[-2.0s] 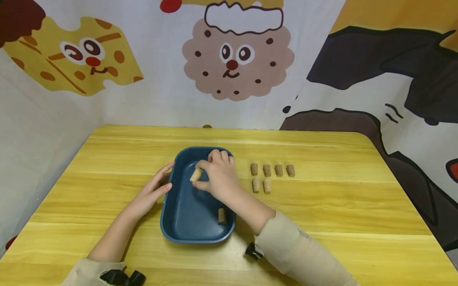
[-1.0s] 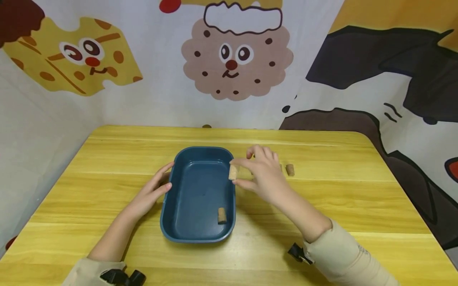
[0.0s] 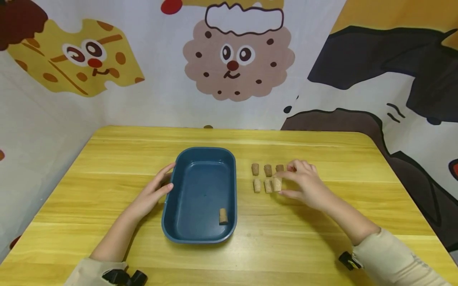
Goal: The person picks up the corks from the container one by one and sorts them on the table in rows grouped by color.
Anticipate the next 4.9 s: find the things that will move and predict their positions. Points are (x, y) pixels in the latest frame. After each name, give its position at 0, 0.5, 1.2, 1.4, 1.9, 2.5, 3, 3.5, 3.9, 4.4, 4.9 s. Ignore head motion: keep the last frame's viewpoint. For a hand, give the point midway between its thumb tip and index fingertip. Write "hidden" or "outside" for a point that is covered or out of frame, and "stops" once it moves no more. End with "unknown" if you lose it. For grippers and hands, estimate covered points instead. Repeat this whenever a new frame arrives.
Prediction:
right hand: (278, 186) (283, 188) (283, 189) (283, 189) (282, 188) (269, 184) (232, 193) (218, 206) (217, 211) (220, 214) (223, 217)

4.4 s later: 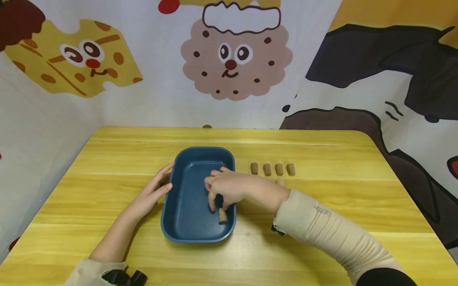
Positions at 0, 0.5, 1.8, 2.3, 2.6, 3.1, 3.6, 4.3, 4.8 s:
light tan cork: (223, 216) (222, 216) (206, 204) (216, 186) (228, 179) (255, 175) (281, 172) (296, 180) (295, 185)
right hand: (219, 214) (222, 216) (212, 205) (220, 191) (232, 183) (260, 181) (285, 179) (300, 185) (300, 190)

